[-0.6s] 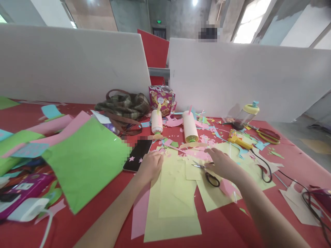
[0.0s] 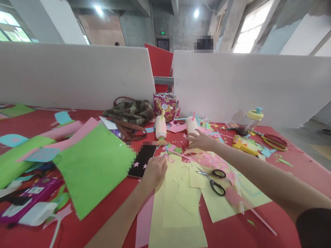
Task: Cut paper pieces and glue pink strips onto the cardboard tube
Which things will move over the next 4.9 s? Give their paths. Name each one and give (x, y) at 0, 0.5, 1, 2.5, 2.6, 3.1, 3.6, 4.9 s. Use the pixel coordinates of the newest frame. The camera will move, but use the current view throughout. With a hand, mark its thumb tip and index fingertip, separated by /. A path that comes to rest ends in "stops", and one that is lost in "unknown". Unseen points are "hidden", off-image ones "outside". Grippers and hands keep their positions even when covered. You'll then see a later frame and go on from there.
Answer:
large cream tube with pink strips: (192, 128) (190, 129) (207, 125) (195, 139) stops
yellow hot glue gun: (245, 146) (245, 146) (245, 146) (241, 145) (241, 145) (245, 134) (250, 127) (234, 153)
left hand: (165, 162)/(165, 170) (165, 163)/(165, 170) (166, 164)/(166, 170) (168, 164)/(166, 171) (167, 164)/(166, 171) (167, 165)/(166, 171) (168, 165)/(167, 171) (186, 149)/(184, 154)
right hand: (198, 145)/(190, 150) (194, 141)/(185, 144) (190, 139)/(186, 141) (247, 154)/(246, 150) (248, 154)/(247, 150) (248, 144)/(252, 134) (241, 140)/(244, 137) (228, 163)/(232, 166)

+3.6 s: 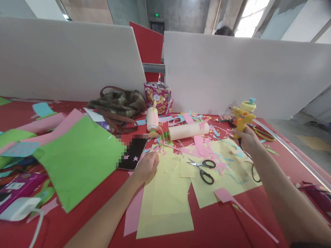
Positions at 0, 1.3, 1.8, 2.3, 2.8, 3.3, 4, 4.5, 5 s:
large cream tube with pink strips: (187, 131) (187, 131) (190, 130) (179, 132) stops
small paper-wrapped bottle with green cap: (153, 119) (153, 119) (153, 119) (153, 119) (152, 118) (152, 117) (140, 117) (147, 115) (140, 118)
yellow hot glue gun: (242, 118) (225, 144) (227, 142) (228, 144) (228, 143) (226, 143) (226, 144) (224, 143) (218, 147)
left hand: (158, 157)/(156, 163) (176, 142)/(175, 146) (181, 138)/(182, 126) (166, 127)/(163, 122) (152, 128)/(144, 118) (154, 127)/(145, 121) (133, 126)/(131, 118) (143, 124)/(149, 120) (167, 140)/(171, 128)
right hand: (232, 131)/(235, 128) (217, 154)/(221, 157) (218, 154)/(222, 156) (218, 154)/(222, 157) (218, 153)/(222, 158) (218, 153)/(220, 157) (217, 153)/(216, 154) (217, 155)/(213, 152) (211, 157)/(213, 160)

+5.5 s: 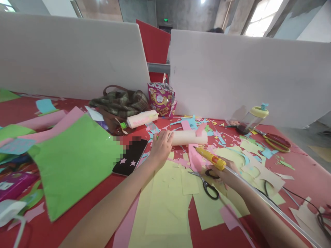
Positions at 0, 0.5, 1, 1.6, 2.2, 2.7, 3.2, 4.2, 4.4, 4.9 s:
yellow hot glue gun: (212, 158) (206, 155) (206, 154) (205, 154) (209, 153) (213, 153) (217, 152) (226, 149) stops
left hand: (170, 143)/(174, 134) (170, 146)/(173, 138) (170, 147)/(173, 138) (170, 147)/(173, 138) (171, 148)/(174, 138) (170, 147)/(174, 137) (170, 147)/(174, 137) (164, 142)/(171, 139) (163, 139)/(169, 139) (162, 140)/(169, 138)
right hand: (211, 166)/(212, 166) (205, 160)/(207, 161) (206, 160)/(209, 161) (206, 159)/(211, 162) (209, 159)/(216, 162) (212, 159)/(219, 162) (217, 157)/(224, 161) (226, 166)/(238, 163) (207, 175)/(212, 175) (158, 165)/(154, 165)

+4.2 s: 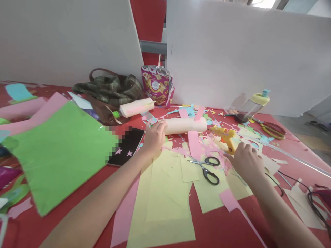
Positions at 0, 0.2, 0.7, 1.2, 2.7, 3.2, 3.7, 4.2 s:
large cream tube with pink strips: (183, 125) (182, 125) (181, 126) (180, 125) (179, 126) (176, 124) stops
left hand: (162, 131)/(169, 127) (161, 128)/(168, 128) (160, 129)/(167, 127) (159, 129)/(167, 125) (159, 132)/(164, 122) stops
right hand: (225, 153)/(238, 150) (207, 163)/(212, 163) (156, 155)/(152, 154) (157, 154)/(152, 159) (151, 156)/(150, 160) (186, 128)/(185, 132) stops

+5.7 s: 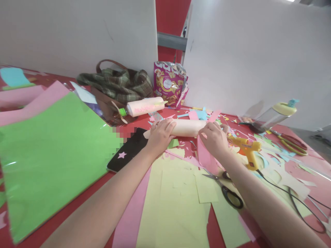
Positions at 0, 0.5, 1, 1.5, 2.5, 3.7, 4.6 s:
right hand: (204, 132)/(201, 136) (180, 156)/(179, 159) (165, 166)/(163, 168) (166, 166)/(165, 169) (208, 138)/(205, 144) (208, 135)/(205, 140) (209, 137)/(204, 140)

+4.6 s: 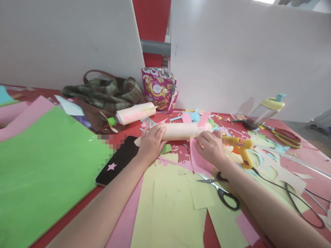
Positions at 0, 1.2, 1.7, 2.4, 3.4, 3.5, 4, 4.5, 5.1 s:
right hand: (201, 139)/(197, 143) (176, 159)/(174, 162) (154, 181)/(152, 183) (155, 179)/(154, 183) (200, 139)/(200, 145) (200, 139)/(200, 145) (200, 138)/(199, 142) (202, 139)/(199, 141) (201, 139)/(198, 140)

